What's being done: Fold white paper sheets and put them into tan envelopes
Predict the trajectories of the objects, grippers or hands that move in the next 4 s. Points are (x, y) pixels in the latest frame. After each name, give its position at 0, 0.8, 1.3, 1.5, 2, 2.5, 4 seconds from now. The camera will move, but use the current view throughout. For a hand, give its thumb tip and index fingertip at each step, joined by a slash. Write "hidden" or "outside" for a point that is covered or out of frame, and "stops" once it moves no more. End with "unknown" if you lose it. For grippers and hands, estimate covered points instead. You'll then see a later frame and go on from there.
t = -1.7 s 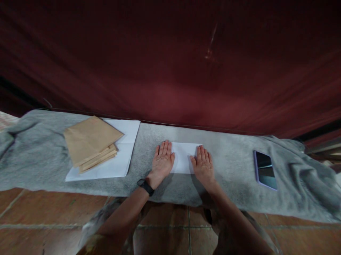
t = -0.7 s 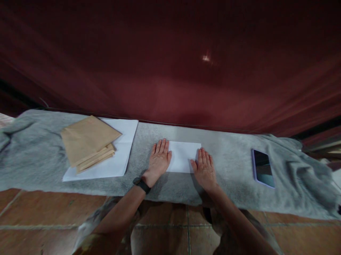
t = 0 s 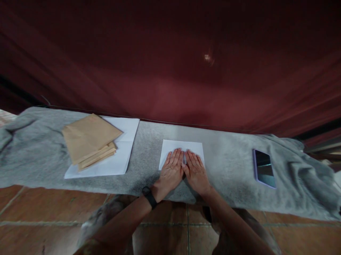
right hand: (184, 166)/(184, 153) (194, 165)/(195, 153) (201, 163)/(202, 152) (202, 163)/(203, 152) (206, 162)/(209, 149) (188, 162)/(183, 154) (185, 170)/(184, 157)

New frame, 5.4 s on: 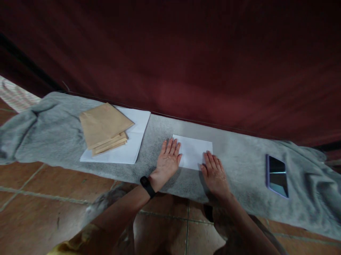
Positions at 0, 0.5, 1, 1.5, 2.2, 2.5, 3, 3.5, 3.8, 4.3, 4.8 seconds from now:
folded white paper sheet: (191, 153) (191, 153) (190, 153) (190, 153) (190, 153) (189, 153) (190, 153) (190, 153) (190, 153) (193, 153) (204, 154)
left hand: (181, 155)/(180, 144) (190, 158)/(191, 147) (189, 153)/(192, 143) (188, 150)/(190, 140) (184, 148)/(183, 138) (182, 147)/(180, 137) unknown
right hand: (203, 167)/(205, 154) (198, 161)/(199, 148) (193, 155)/(193, 145) (191, 150)/(192, 142) (195, 149)/(199, 141) (198, 151)/(203, 142) (203, 155)/(208, 145) (209, 157)/(216, 148) (204, 159)/(208, 147) (196, 161)/(196, 151) (211, 152)/(208, 146)

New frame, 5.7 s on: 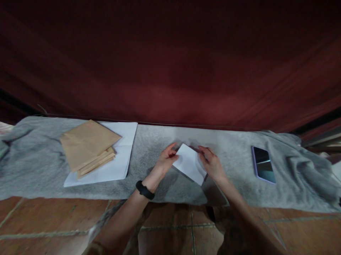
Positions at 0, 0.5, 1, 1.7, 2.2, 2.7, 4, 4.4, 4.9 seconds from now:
folded white paper sheet: (190, 163) (182, 155) stops
left hand: (179, 157)/(177, 144) (170, 157)/(166, 142) (187, 173)/(182, 158) (179, 171)/(171, 155) (175, 167)/(170, 154) (182, 165)/(186, 152) (182, 162)/(173, 148) stops
right hand: (201, 154)/(197, 148) (183, 169)/(182, 154) (184, 172)/(182, 158) (186, 172)/(194, 157) (190, 170)/(195, 156) (183, 163)/(183, 152) (190, 162)/(194, 150) (191, 165)/(195, 151) (192, 174)/(194, 159)

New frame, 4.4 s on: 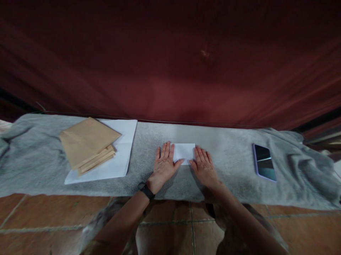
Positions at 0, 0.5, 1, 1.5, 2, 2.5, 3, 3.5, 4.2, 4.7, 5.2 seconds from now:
left hand: (182, 160)/(172, 145) (182, 160)/(173, 145) (181, 160)/(173, 146) (191, 172)/(191, 159) (191, 179)/(194, 164) (188, 177)/(185, 159) (181, 170)/(176, 153) (182, 161)/(179, 149) (187, 158)/(183, 146) (185, 157)/(178, 144) (178, 155)/(172, 143)
right hand: (191, 162)/(195, 149) (192, 172)/(195, 156) (191, 168)/(192, 155) (191, 159)/(190, 147) (190, 155)/(190, 144) (193, 155)/(192, 145) (196, 155)/(194, 145) (196, 154)/(195, 144) (191, 154)/(189, 145) (195, 152)/(194, 143) (196, 151)/(198, 143)

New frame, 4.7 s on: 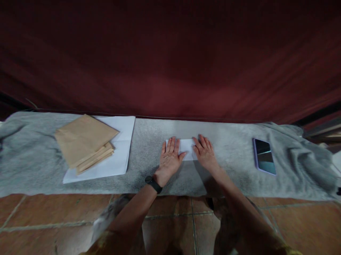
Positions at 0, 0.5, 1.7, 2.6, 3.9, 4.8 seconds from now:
left hand: (185, 153)/(178, 140) (178, 151)/(172, 139) (174, 149)/(178, 148) (171, 143)/(174, 136) (185, 156)/(187, 144) (181, 156)/(180, 143)
right hand: (195, 147)/(194, 139) (196, 147)/(198, 138) (197, 152)/(192, 144) (193, 153)/(192, 151) (187, 153)/(186, 143) (187, 160)/(188, 147)

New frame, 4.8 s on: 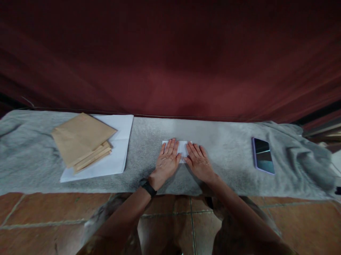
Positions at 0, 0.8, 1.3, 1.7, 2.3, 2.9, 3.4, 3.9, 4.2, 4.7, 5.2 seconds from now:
left hand: (179, 155)/(178, 142) (170, 151)/(164, 139) (187, 161)/(187, 147) (188, 163)/(189, 149) (179, 158)/(176, 145) (172, 152)/(166, 141) (175, 151)/(172, 139) (182, 158)/(183, 146) (182, 159)/(184, 146) (181, 157)/(182, 144) (179, 154)/(175, 142)

